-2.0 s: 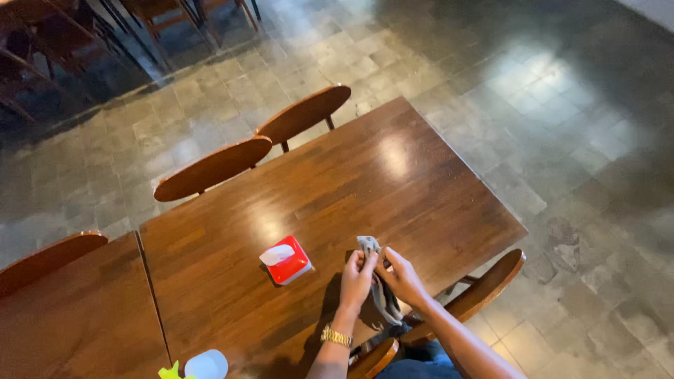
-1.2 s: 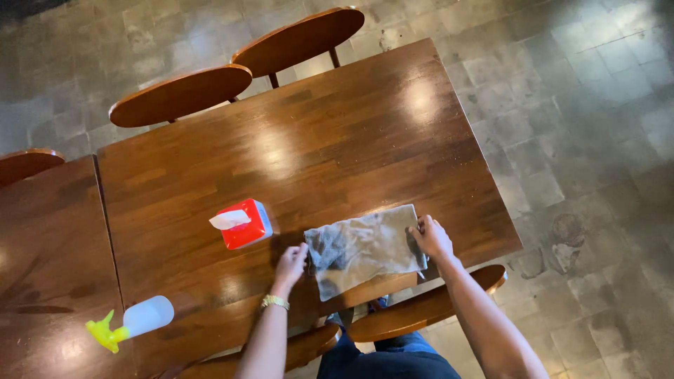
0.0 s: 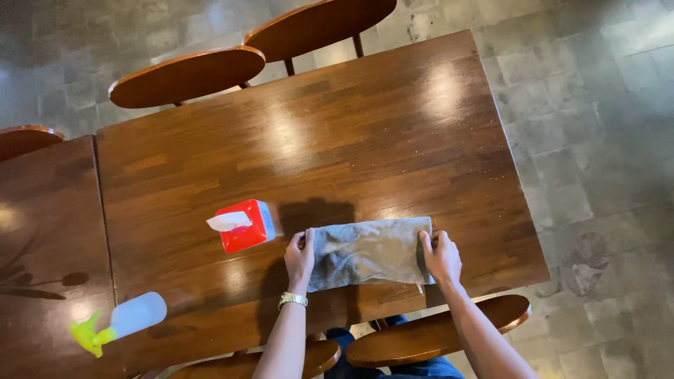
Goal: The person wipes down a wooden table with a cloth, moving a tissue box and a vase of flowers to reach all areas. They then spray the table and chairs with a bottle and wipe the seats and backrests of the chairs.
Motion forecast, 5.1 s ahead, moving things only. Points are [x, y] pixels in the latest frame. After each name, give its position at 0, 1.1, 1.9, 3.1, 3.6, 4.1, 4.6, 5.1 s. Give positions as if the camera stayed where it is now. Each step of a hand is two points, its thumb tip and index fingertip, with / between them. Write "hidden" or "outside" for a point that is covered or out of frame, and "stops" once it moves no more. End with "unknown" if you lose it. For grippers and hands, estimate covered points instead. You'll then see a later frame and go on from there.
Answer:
gray cleaning cloth: [371, 253] [362, 266] [380, 270] [361, 248] [352, 247] [342, 255] [354, 165] [361, 264]
left hand: [311, 231]/[309, 234] [337, 261]/[335, 237] [386, 272]/[392, 251] [340, 245]/[327, 237] [325, 244]/[321, 239] [306, 245]/[300, 233] [295, 250]/[283, 236] [298, 243]/[287, 229]
right hand: [422, 235]/[433, 242] [374, 261]/[376, 236] [432, 272]/[452, 274] [380, 251]/[389, 249] [331, 285]/[335, 264] [323, 281]/[317, 245] [329, 173]/[342, 143] [355, 301]/[349, 260]

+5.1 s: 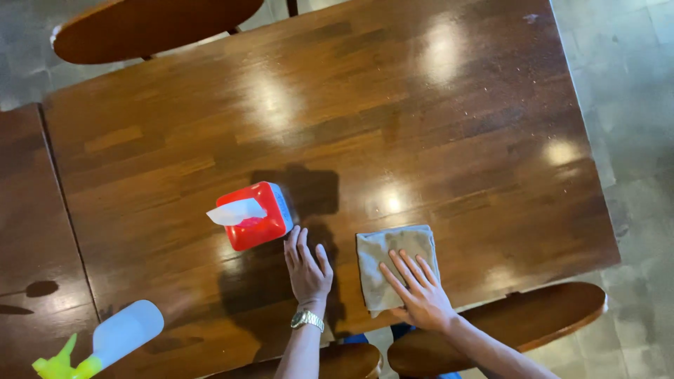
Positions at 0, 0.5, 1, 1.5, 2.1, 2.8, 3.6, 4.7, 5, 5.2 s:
gray cleaning cloth: [397, 267] [404, 261] [396, 248] [430, 178] [380, 287] [394, 300] [369, 243] [501, 176] [332, 144] [372, 94]
left hand: [319, 246]/[304, 230] [313, 239]/[303, 225] [322, 240]/[312, 227] [313, 247]/[304, 234] [307, 250]/[296, 236] [320, 249]/[312, 232] [315, 246]/[294, 222] [335, 231]/[314, 200] stops
right hand: [391, 311]/[382, 263] [442, 241]/[437, 219] [352, 276]/[365, 223] [403, 189]/[405, 156] [377, 304]/[348, 289] [372, 306]/[372, 274] [344, 258]/[337, 229] [481, 162]/[507, 142] [303, 157]/[298, 127] [350, 99]/[348, 69]

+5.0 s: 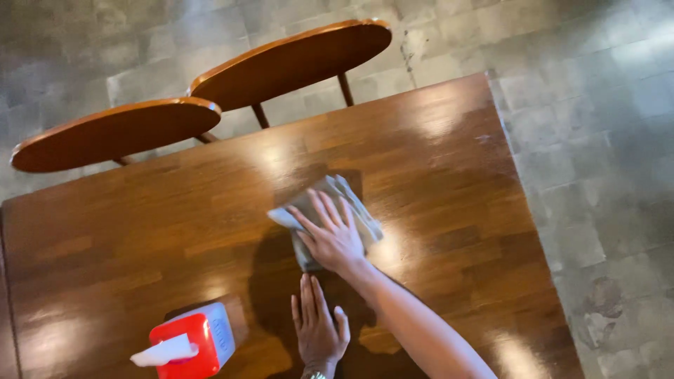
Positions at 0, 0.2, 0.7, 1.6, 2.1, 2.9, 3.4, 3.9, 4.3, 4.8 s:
gray cleaning cloth: [326, 221] [364, 170] [446, 270] [459, 82] [564, 335] [357, 344] [405, 378] [320, 342] [395, 280] outside
red and white tissue box: [192, 343] [192, 343] [192, 343] [192, 343] [192, 343] [192, 343] [192, 343] [192, 343] [192, 343] [239, 300]
left hand: [337, 310]/[310, 281] [333, 309]/[307, 277] [333, 306]/[310, 273] [339, 300]/[319, 269] [342, 300]/[322, 268] [288, 313]/[260, 287] [359, 376]/[363, 367] [270, 347]/[258, 331] [253, 349]/[169, 378] [273, 318]/[193, 323]
right hand: [298, 235]/[293, 207] [343, 176]/[339, 148] [419, 263]/[429, 235] [440, 64]/[453, 45] [550, 296]/[578, 292] [328, 363]/[319, 332] [459, 347]/[418, 331] [339, 363]/[355, 332] [374, 288]/[379, 253] outside

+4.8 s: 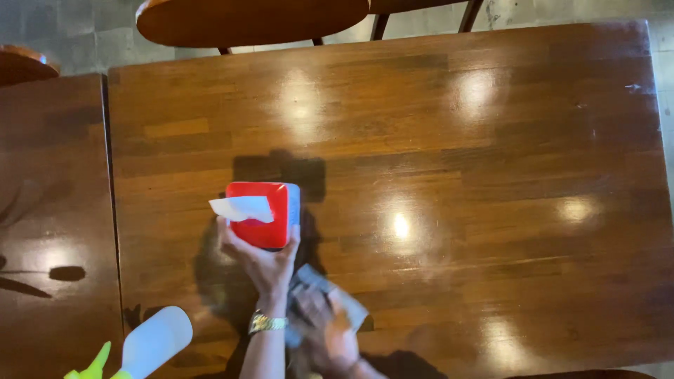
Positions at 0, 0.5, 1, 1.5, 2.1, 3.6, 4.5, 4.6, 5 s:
gray cleaning cloth: [324, 308] [553, 214] [366, 196] [375, 119] [397, 111] [519, 273] [476, 313] [428, 341] outside
red and white tissue box: [262, 215] [259, 217] [271, 204] [282, 193] [278, 202] [325, 233] [181, 296] stops
left hand: [297, 229]/[221, 220] [294, 227]/[216, 219] [305, 209]/[236, 204] [315, 200]/[249, 194] [313, 211]/[245, 210] [343, 254]/[288, 226] [214, 332]/[160, 302] [189, 369]/[145, 341] outside
right hand: [309, 335]/[298, 303] [520, 190]/[555, 168] [348, 211]/[350, 171] [356, 137]/[356, 88] [373, 123]/[382, 77] [491, 277]/[525, 249] [466, 329]/[462, 292] [421, 365]/[404, 327] outside

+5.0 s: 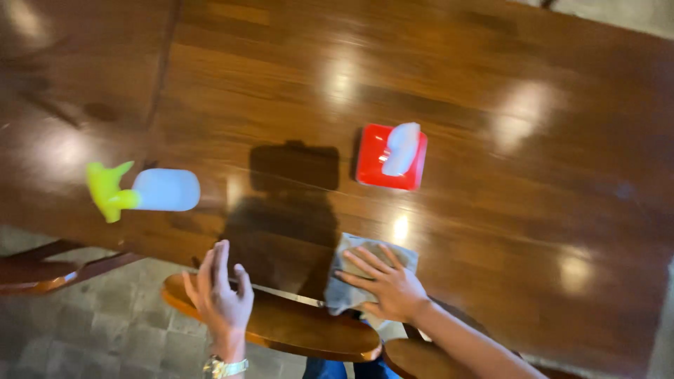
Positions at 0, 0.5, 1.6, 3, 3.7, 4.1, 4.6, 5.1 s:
gray cleaning cloth: [369, 276] [301, 232] [355, 220] [457, 180] outside [434, 66] outside [473, 33]
spray bottle with yellow trigger: [147, 191] [147, 191] [243, 168] [267, 189] stops
left hand: [235, 265]/[220, 243] [274, 266]/[255, 256] [273, 178]/[246, 172] [389, 170]/[377, 147] [420, 137]/[393, 112] [408, 166]/[386, 144] [428, 163]/[412, 138] [444, 117]/[421, 83]
right hand: [363, 310]/[336, 272] [297, 267]/[268, 232] [342, 250]/[324, 209] [439, 207]/[442, 158] outside [410, 98]/[406, 39] outside [466, 68]/[447, 16]

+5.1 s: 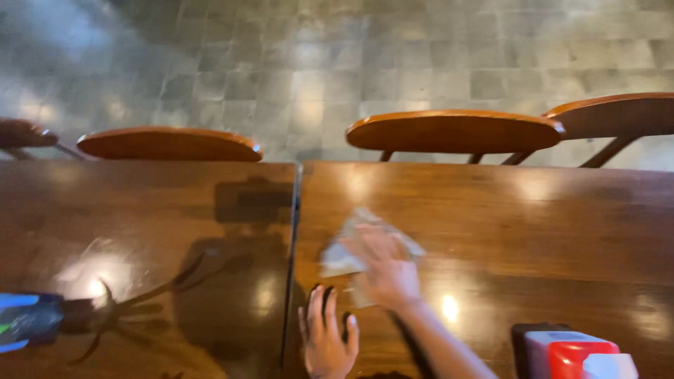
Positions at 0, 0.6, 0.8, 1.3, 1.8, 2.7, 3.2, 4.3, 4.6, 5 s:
gray cleaning cloth: [369, 253] [329, 232] [344, 290] [348, 325] [311, 310] [325, 358] [453, 358] outside outside outside
left hand: [350, 316]/[331, 290] [319, 323]/[297, 301] [299, 337]/[275, 319] [280, 347]/[270, 317] [273, 349]/[264, 314] [276, 364]/[260, 317] [288, 363]/[270, 322] outside outside outside
right hand: [367, 276]/[347, 242] [309, 249]/[310, 215] [326, 307]/[325, 273] [336, 331]/[336, 299] [292, 332]/[291, 296] outside/[304, 340] [427, 361]/[445, 332] outside outside outside

